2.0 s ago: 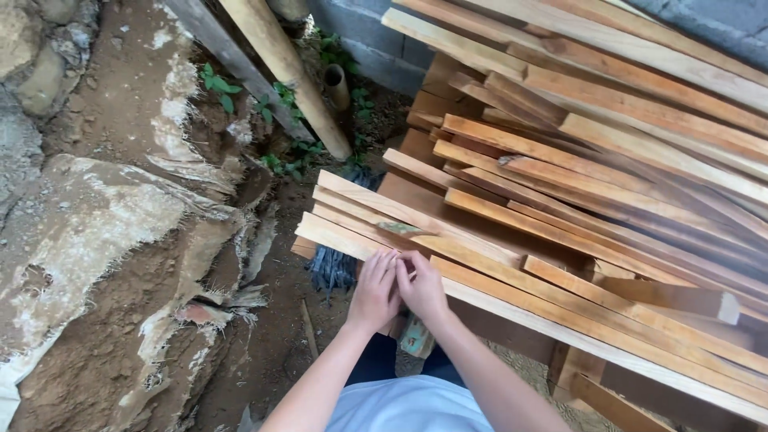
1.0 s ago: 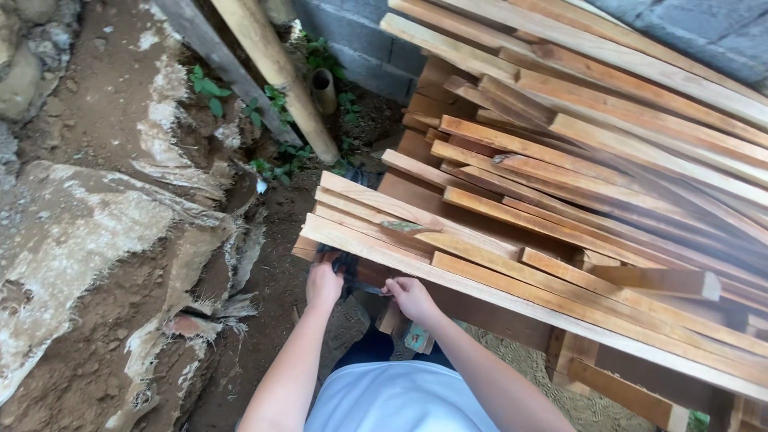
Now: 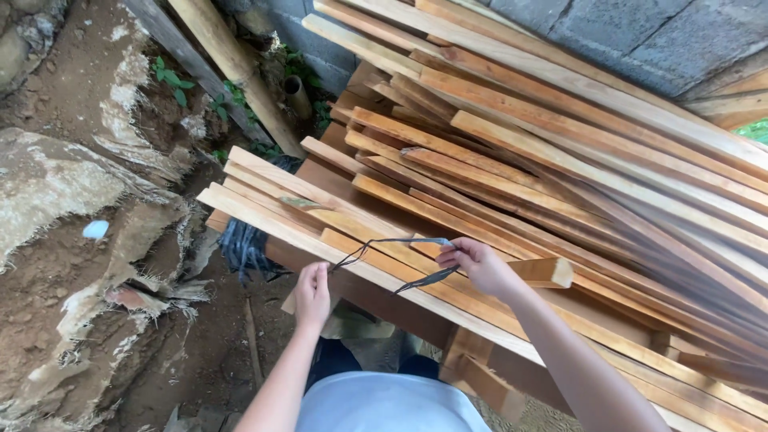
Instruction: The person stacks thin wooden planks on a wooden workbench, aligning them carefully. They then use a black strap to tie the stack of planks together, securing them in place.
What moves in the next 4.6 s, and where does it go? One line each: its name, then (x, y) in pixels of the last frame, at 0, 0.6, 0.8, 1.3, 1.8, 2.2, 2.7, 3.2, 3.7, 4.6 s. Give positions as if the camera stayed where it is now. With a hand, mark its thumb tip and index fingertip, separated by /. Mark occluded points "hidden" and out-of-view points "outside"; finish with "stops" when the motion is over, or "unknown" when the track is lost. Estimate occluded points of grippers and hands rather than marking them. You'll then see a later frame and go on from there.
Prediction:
black tying strap: (402, 241) (436, 257) (405, 249) (329, 290) (394, 325) (445, 318) (439, 316) (444, 304) (448, 288) (440, 285)
left hand: (322, 266)/(329, 265) (445, 327)/(424, 293) (432, 296)/(446, 299) (329, 289)/(347, 295) (377, 360)/(371, 354) (452, 325)/(446, 318) (433, 326)/(440, 326) (447, 311)/(451, 319) (448, 317)/(415, 292) (439, 293)/(448, 308)
right hand: (459, 253)/(442, 247) (462, 266)/(447, 257) (429, 271)/(419, 256) (405, 342)/(404, 342) (411, 331)/(410, 322) (459, 326)/(453, 327) (462, 310)/(456, 301) (453, 301)/(448, 295) (466, 279)/(462, 275) (453, 273)/(462, 274)

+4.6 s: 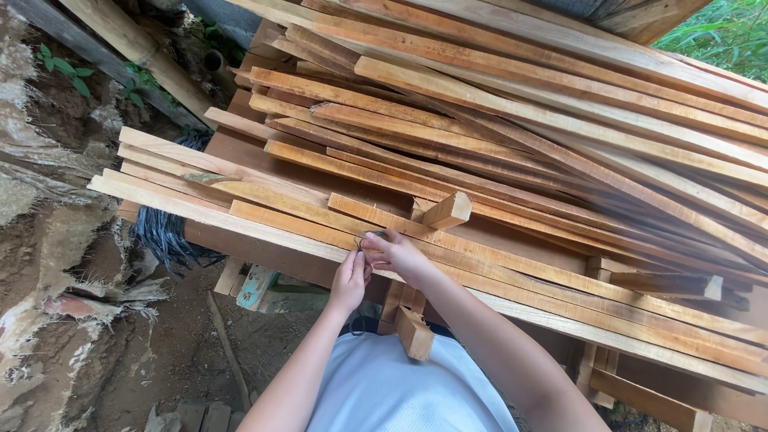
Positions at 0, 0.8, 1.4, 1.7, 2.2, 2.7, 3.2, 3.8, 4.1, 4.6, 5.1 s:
black tying strap: (361, 245) (358, 257) (366, 252) (365, 244) (351, 241) (293, 283) hidden hidden hidden hidden hidden
left hand: (360, 252)/(372, 266) (356, 268)/(363, 286) (357, 277)/(362, 299) (358, 272)/(359, 273) (350, 258)/(363, 260) (290, 281)/(298, 274) (318, 264)/(320, 262) (344, 275)/(353, 273) (345, 275)/(355, 271) (353, 275)/(364, 272) (350, 264)/(361, 260)
right hand: (368, 231)/(388, 230) (386, 206)/(362, 221) (369, 220)/(362, 233) (360, 232)/(348, 244) (344, 239)/(341, 257) (363, 206)/(364, 204) (349, 180)/(355, 196) (330, 174)/(356, 193) (331, 177)/(358, 193) stops

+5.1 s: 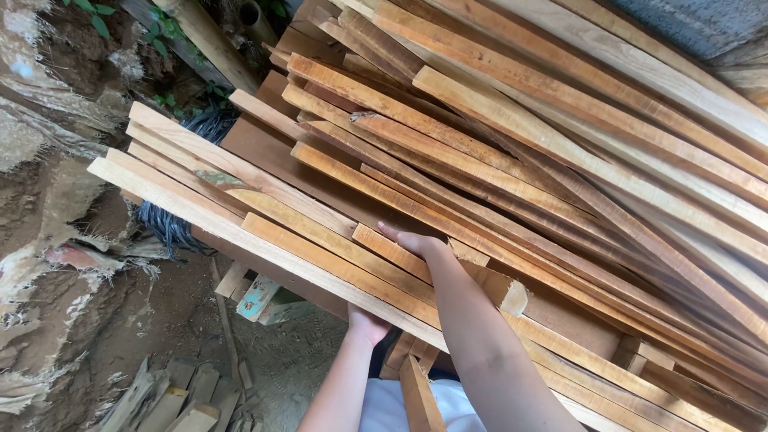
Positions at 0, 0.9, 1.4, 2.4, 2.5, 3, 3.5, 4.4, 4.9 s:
black tying strap: hidden (410, 234) (429, 229) (427, 225) (430, 231) (444, 251) (423, 298) (419, 259) (431, 241)
left hand: (374, 293)/(386, 289) (388, 324)/(397, 334) (389, 324)/(398, 330) (388, 320)/(392, 319) (388, 321)/(392, 321) (373, 339)/(378, 357) (395, 320)/(390, 327) (385, 330)/(380, 313) (405, 328)/(406, 319)
right hand: (379, 228)/(406, 233) (422, 218)/(414, 214) (424, 227)/(438, 221) (432, 218)/(439, 218) (437, 214)/(441, 215) (476, 209)/(462, 206) (387, 327)/(387, 341) (417, 260)/(412, 259) (428, 250)/(415, 251)

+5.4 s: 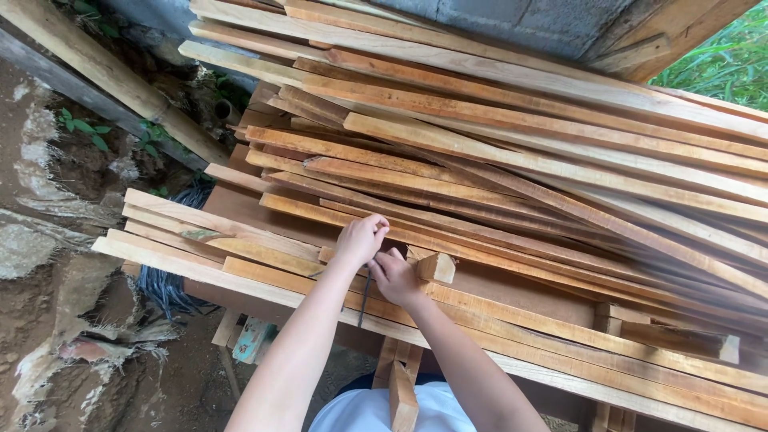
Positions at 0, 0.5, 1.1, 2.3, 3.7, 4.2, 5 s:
left hand: (384, 232)/(385, 228) (370, 267)/(369, 260) (370, 273)/(368, 281) (354, 278)/(376, 284) (384, 247)/(380, 255) (384, 252)/(380, 245) (377, 269)/(377, 266)
right hand: (370, 263)/(376, 272) (376, 251)/(380, 264) (379, 266)/(372, 268) (379, 243)/(366, 249) (375, 268)/(373, 272) (385, 250)/(379, 260) (381, 253)/(386, 253)

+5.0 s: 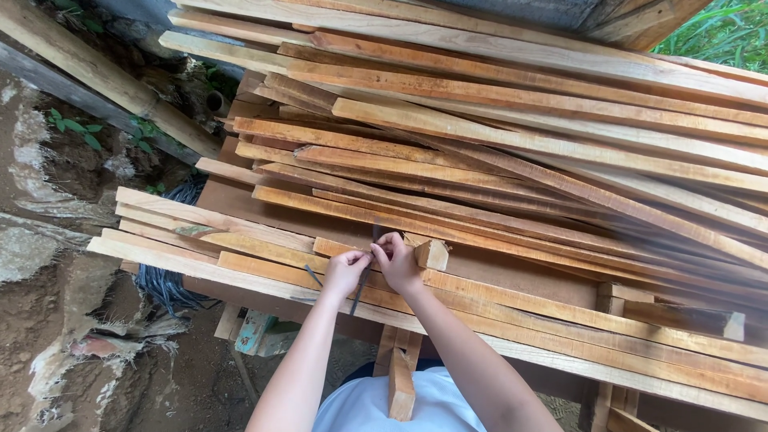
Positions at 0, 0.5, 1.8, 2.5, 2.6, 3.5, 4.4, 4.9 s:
left hand: (371, 260)/(371, 257) (368, 262)/(370, 260) (365, 258)/(367, 263) (368, 262)/(355, 280) (368, 260)/(355, 279) (361, 229)/(365, 242) (369, 259)/(366, 278) (371, 259)/(369, 277)
right hand: (375, 244)/(380, 244) (375, 260)/(370, 260) (371, 245)/(364, 248) (379, 231)/(376, 241) (380, 232)/(378, 241) (386, 249)/(381, 241) (371, 239)/(375, 249) (372, 244)/(378, 250)

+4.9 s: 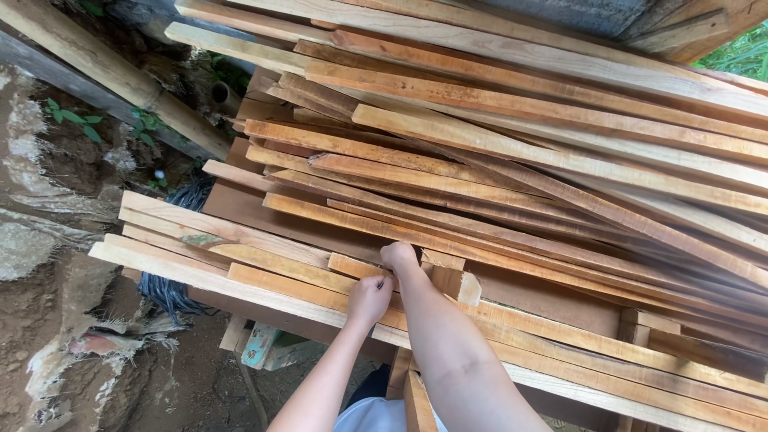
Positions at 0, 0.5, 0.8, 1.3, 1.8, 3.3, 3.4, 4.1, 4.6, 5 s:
black tying strap: (382, 284) (379, 284) (377, 293) (375, 308) (377, 305) (381, 303) (380, 306) (380, 294) (377, 302) (378, 305)
left hand: (391, 281)/(388, 299) (390, 281)/(388, 298) (389, 279)/(392, 296) (391, 277)/(394, 294) (390, 280)/(392, 292) (394, 276)/(396, 288) (394, 275)/(396, 286) (390, 274)/(391, 289) (387, 275)/(396, 285) (387, 274)/(393, 283)
right hand: (389, 260)/(394, 265) (390, 263)/(390, 263) (385, 254)/(386, 261) (383, 257)/(387, 261) (386, 252)/(387, 258) (394, 264)/(391, 266) (394, 264)/(389, 267) (389, 244)/(383, 252) (389, 261)/(390, 265) (388, 243)/(384, 254)

